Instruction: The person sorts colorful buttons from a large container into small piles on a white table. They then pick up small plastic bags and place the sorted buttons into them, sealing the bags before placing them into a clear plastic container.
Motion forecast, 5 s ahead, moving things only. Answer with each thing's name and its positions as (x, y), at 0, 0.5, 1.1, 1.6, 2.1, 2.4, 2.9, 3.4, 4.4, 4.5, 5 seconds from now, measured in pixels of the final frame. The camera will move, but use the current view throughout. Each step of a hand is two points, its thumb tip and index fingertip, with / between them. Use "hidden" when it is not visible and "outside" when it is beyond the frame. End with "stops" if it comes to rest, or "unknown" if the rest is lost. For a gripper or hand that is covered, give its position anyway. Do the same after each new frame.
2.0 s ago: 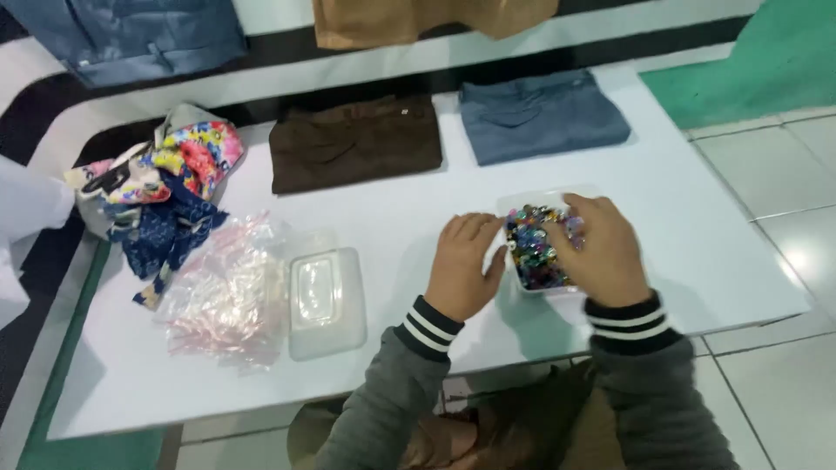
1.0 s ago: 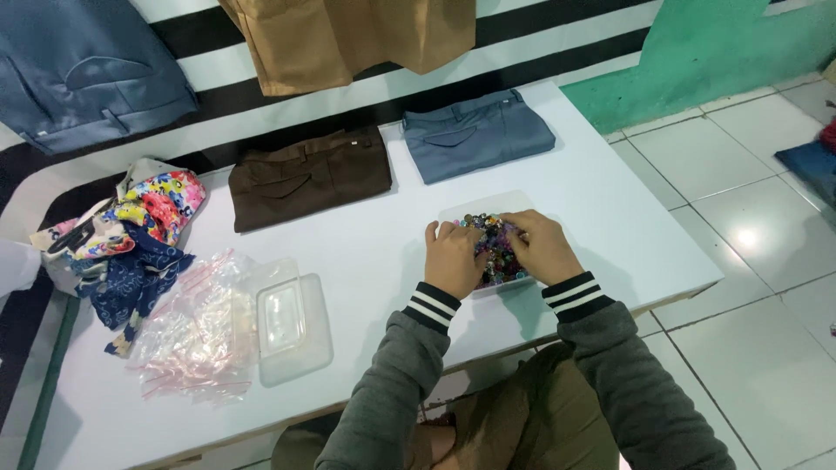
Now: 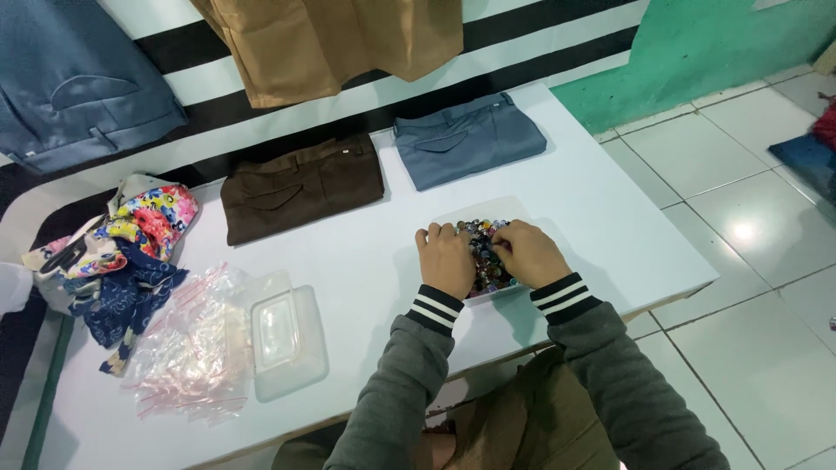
left hand: (461, 251)/(464, 245) (477, 252)/(480, 247) (463, 260)/(465, 243) (460, 266)/(461, 266) (469, 263)/(476, 258) (462, 268)/(466, 267) (465, 265)/(467, 262) (475, 265)/(476, 267) (369, 287)/(365, 280) (366, 286)/(364, 277) (369, 285)/(358, 270)
right hand: (497, 248)/(493, 242) (500, 242)/(491, 221) (501, 265)/(493, 250) (496, 256)/(492, 253) (497, 259)/(489, 254) (500, 241)/(495, 236) (505, 241)/(498, 235) (502, 241)/(497, 234) (387, 287)/(383, 284) (388, 278)/(383, 275) (382, 278)/(378, 262)

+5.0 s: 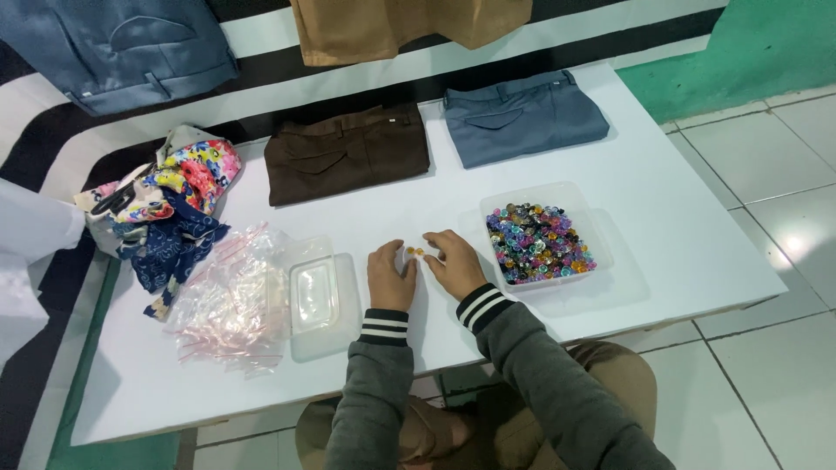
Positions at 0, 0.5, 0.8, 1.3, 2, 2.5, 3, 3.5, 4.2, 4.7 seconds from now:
left hand: (411, 261)/(401, 244) (465, 343)/(461, 311) (507, 297)/(513, 285) (539, 255)/(532, 254) (522, 239)/(526, 236) (546, 226)/(554, 216) (536, 214)/(546, 208) (541, 230)/(545, 219) (547, 221)/(548, 217) (553, 219)/(560, 211)
right hand: (427, 255)/(424, 239) (471, 328)/(461, 306) (541, 283)/(544, 269) (561, 239)/(557, 233) (560, 234)/(557, 233) (563, 229)/(555, 217) (574, 225)/(566, 213) (574, 220)/(571, 211) stops

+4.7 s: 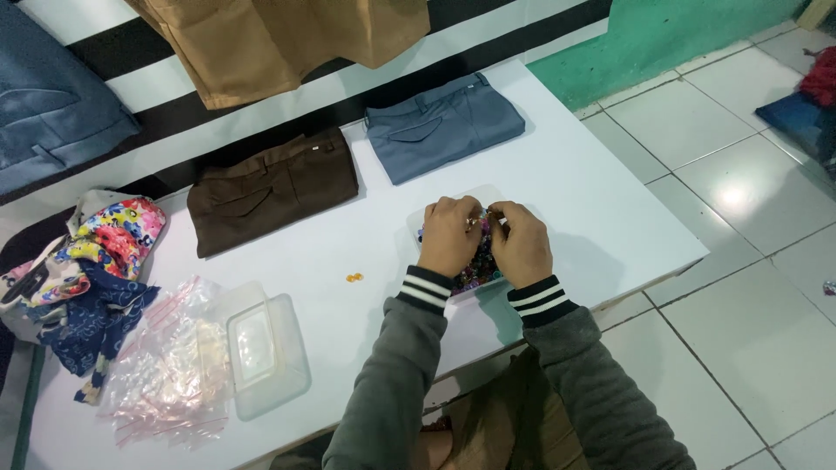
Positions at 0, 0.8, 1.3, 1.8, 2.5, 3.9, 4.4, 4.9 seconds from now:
left hand: (474, 223)/(478, 214) (353, 303)/(353, 297) (350, 297)/(349, 293) (365, 325)/(361, 318) (471, 274)/(475, 267) (488, 252)/(488, 253) (473, 233)/(470, 227) (447, 236)/(448, 225)
right hand: (495, 219)/(491, 210) (373, 304)/(366, 299) (360, 287)/(356, 281) (382, 316)/(380, 302) (515, 263)/(513, 260) (498, 214)/(497, 215) (493, 228)/(488, 221) (463, 249)/(454, 237)

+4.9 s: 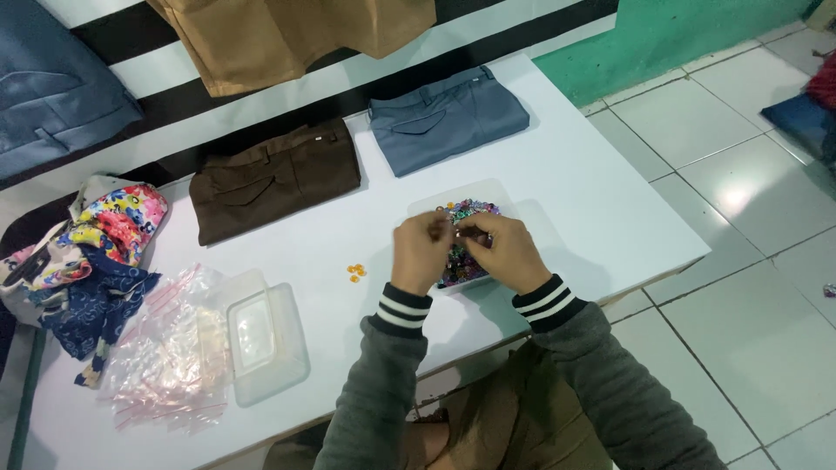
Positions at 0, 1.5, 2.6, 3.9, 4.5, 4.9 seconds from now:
orange button: hidden hidden (405, 216) (362, 278) stops
left hand: (447, 228)/(448, 217) (422, 228)/(421, 217) (348, 294)/(344, 288) (339, 294)/(334, 278) (361, 295)/(340, 274) (365, 296)/(341, 273)
right hand: (462, 241)/(454, 229) (451, 224)/(443, 222) (406, 233)/(395, 220) (363, 277)/(360, 265) stops

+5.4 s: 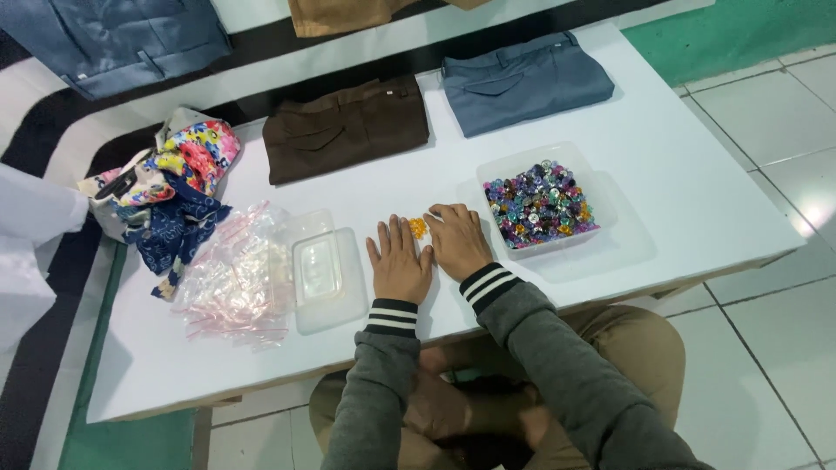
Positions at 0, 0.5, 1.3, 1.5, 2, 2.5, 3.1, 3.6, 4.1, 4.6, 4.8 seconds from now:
orange button: hidden hidden hidden hidden hidden hidden hidden hidden (495, 216) (425, 236) (427, 236)
left hand: (430, 245)/(406, 223) (432, 247)/(406, 224) (428, 261)/(419, 235) (428, 259)/(417, 235) (428, 258)/(416, 239) (496, 214)/(501, 198) (498, 206)/(499, 206) (521, 212)/(519, 209) (419, 253)/(418, 250) (414, 247)/(413, 242) (414, 246)/(412, 242)
right hand: (435, 231)/(424, 222) (439, 244)/(430, 225) (442, 245)/(431, 225) (441, 242)/(429, 224) (441, 273)/(431, 256) (530, 230)/(524, 217) (531, 216)/(524, 207) (536, 197)/(533, 199) (497, 214)/(495, 208) (425, 238)/(424, 234) (423, 237)/(427, 230)

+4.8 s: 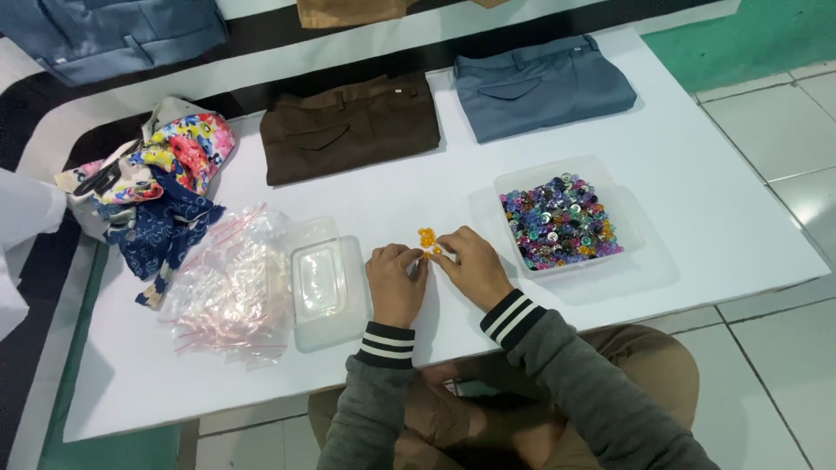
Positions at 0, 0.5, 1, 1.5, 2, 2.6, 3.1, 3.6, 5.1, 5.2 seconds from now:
left hand: (423, 261)/(421, 256) (421, 259)/(417, 245) (421, 259)/(421, 245) (416, 255)/(417, 239) (422, 277)/(412, 252) (357, 378)/(351, 362) (263, 341)/(234, 328) (250, 298)/(218, 277) (421, 211)/(416, 196) (412, 210)/(415, 202)
right hand: (433, 253)/(438, 244) (444, 252)/(438, 239) (448, 250)/(434, 240) (447, 247)/(435, 232) (456, 262)/(450, 230) (466, 309)/(461, 289) (466, 308)/(461, 298) (466, 306)/(462, 298) (422, 190)/(419, 196) (422, 191)/(420, 199)

